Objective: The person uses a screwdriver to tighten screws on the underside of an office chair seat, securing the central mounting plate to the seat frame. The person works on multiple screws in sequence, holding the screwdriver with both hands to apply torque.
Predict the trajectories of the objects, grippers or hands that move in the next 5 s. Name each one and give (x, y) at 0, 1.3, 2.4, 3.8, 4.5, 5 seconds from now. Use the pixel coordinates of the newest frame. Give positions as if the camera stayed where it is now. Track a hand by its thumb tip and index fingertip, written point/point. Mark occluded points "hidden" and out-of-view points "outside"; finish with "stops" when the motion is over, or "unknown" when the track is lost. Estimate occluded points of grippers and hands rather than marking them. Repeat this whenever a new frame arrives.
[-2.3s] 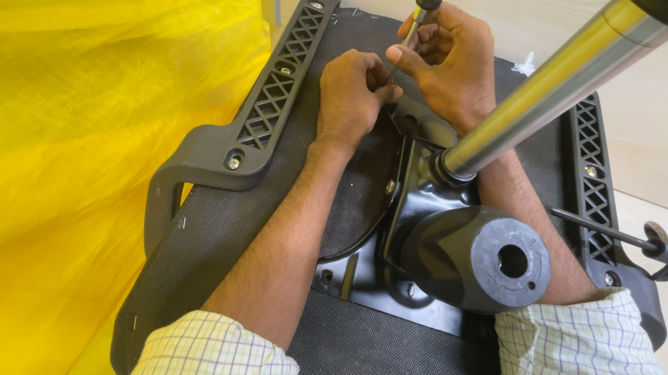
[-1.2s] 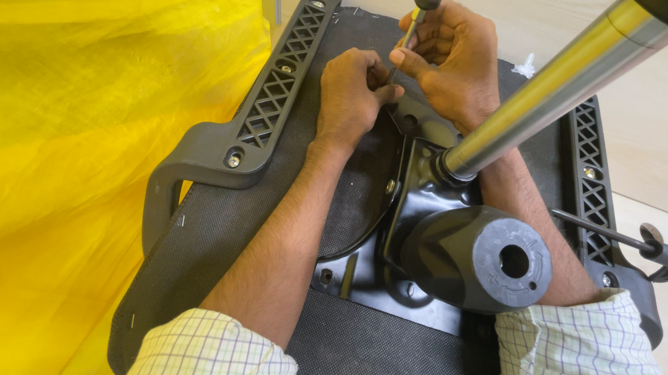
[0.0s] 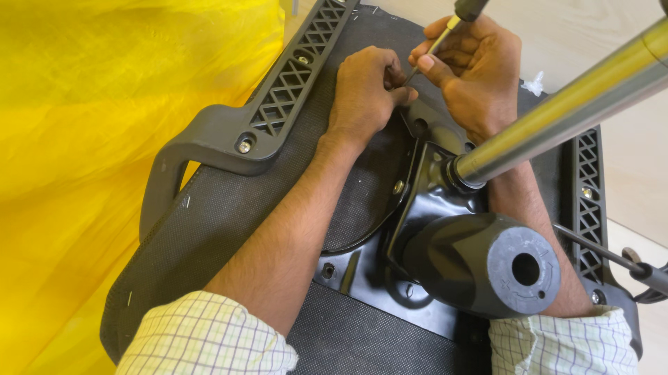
left hand: (417, 96)/(396, 86) (412, 95)/(406, 85) (396, 89)/(405, 47) (400, 87)/(406, 62) (406, 89)/(411, 62) (408, 91)/(414, 66)
right hand: (421, 58)/(431, 34) (417, 56)/(421, 48) (422, 63)/(434, 31) (409, 55)/(431, 38) (422, 57)/(432, 13) (419, 53)/(433, 30)

